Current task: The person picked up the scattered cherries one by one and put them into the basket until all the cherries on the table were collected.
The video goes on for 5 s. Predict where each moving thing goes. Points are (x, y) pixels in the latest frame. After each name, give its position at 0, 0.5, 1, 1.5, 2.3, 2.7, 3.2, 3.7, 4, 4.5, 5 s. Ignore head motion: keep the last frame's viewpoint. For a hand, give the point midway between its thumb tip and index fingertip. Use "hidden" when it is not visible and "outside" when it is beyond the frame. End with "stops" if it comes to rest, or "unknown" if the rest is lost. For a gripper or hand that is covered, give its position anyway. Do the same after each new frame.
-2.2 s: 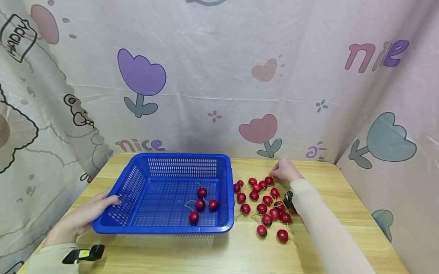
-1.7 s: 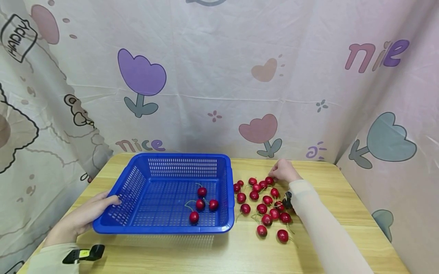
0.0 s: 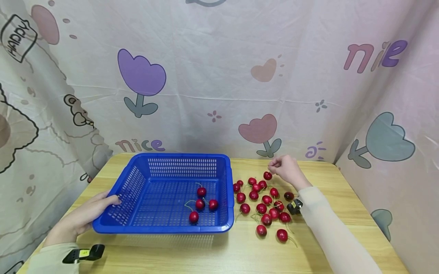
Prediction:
red cherry: (268, 176) (264, 172) (255, 170) (242, 174) (220, 195) (213, 208) (207, 221) (205, 217) stops
right hand: (266, 169) (263, 165) (255, 164) (241, 168) (215, 190) (207, 205) (204, 213) (214, 198) (224, 188) (231, 189) (224, 204)

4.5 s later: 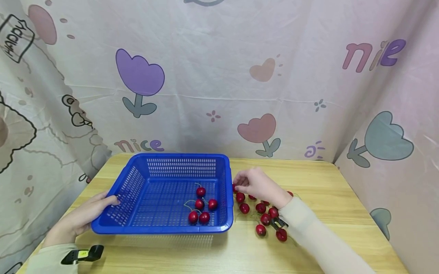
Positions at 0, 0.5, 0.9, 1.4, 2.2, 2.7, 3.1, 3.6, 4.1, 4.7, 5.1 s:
red cherry: hidden hidden hidden hidden (237, 194) (242, 188) (246, 182) (250, 174) (240, 168) (224, 172) (215, 177)
right hand: (231, 189) (224, 204) (217, 206) (223, 207) (230, 198) (237, 191) (241, 186) (245, 177) (235, 172) (217, 175) (210, 180)

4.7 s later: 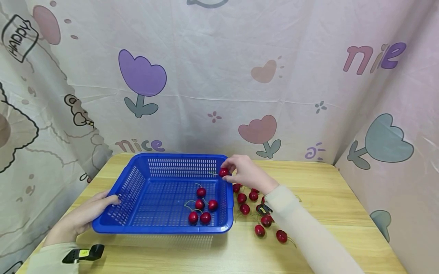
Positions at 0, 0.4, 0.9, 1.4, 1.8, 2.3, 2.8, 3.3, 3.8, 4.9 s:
red cherry: (224, 173) (216, 177) (211, 191) stops
right hand: (218, 176) (211, 180) (210, 182) (219, 173) (229, 173) (233, 182) (230, 190) (228, 195) (228, 197) (234, 198)

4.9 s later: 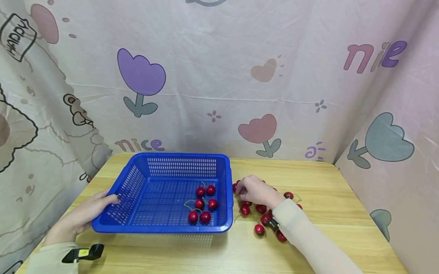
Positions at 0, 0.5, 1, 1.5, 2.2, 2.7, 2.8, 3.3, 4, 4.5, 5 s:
red cherry: (246, 202) (243, 200) (245, 185) (238, 171) (219, 170) (218, 173) (218, 173) (214, 180) (215, 185) stops
right hand: (234, 198) (237, 194) (241, 180) (234, 166) (213, 165) (210, 168) (211, 168) (213, 168) (229, 167) (229, 178) (225, 186)

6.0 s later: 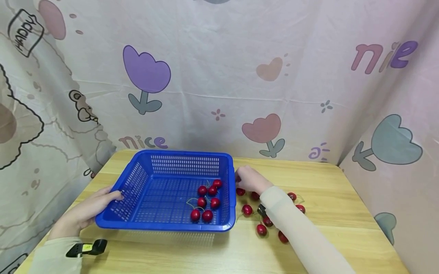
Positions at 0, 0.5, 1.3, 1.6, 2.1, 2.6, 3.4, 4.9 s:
red cherry: (241, 191) (241, 191) (237, 191) (236, 189) (239, 182) (243, 168) (224, 163) (205, 179)
right hand: (230, 186) (240, 192) (237, 193) (238, 190) (241, 183) (246, 170) (226, 166) (250, 184)

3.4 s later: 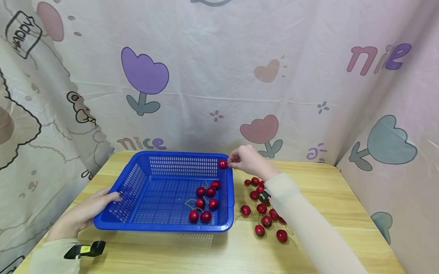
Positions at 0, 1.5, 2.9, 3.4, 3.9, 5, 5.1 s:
red cherry: (222, 164) (203, 179) stops
red cherry: (260, 190) (260, 190) (253, 174) (248, 171) (238, 170) (218, 173) (215, 174)
right hand: (225, 167) (248, 184) (246, 176) (241, 167) (231, 165) (211, 168) (209, 169)

